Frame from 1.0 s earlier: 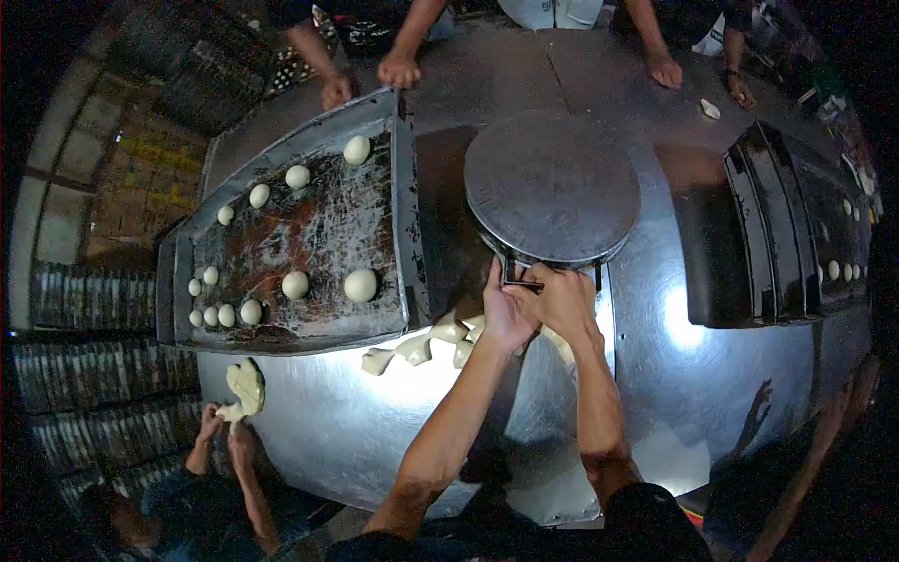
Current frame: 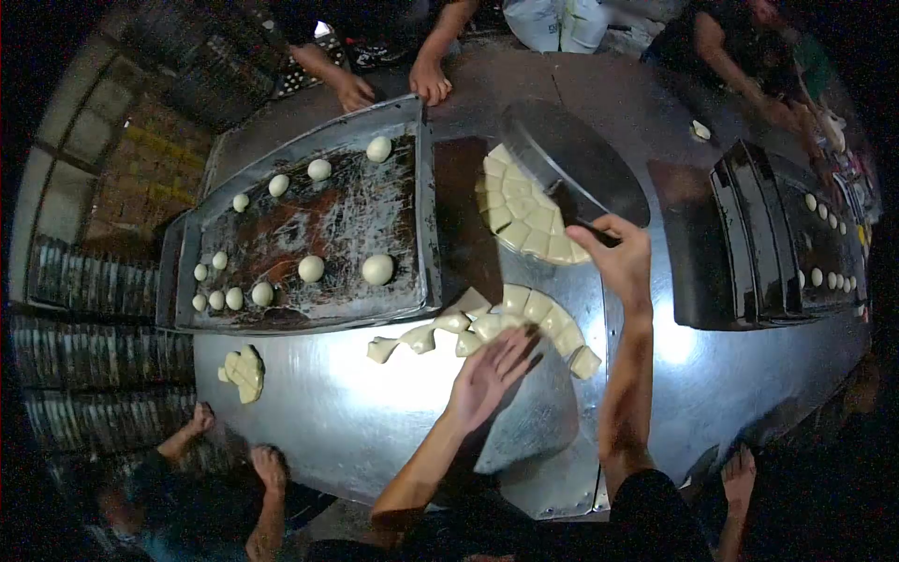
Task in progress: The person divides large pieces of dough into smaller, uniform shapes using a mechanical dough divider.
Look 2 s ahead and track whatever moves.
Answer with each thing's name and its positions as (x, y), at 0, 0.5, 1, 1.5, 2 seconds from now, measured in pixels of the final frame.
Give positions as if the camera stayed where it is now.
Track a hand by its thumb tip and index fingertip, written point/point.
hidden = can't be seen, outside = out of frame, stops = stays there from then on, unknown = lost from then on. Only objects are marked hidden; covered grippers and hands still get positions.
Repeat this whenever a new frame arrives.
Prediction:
round metal dough divider pan with handle: (575, 164) (676, 221) outside outside outside
left hand: (480, 343)/(514, 330) (364, 465)/(401, 444) (364, 531)/(402, 519) outside outside
right hand: (571, 234)/(587, 232) (711, 267)/(694, 291) outside outside outside

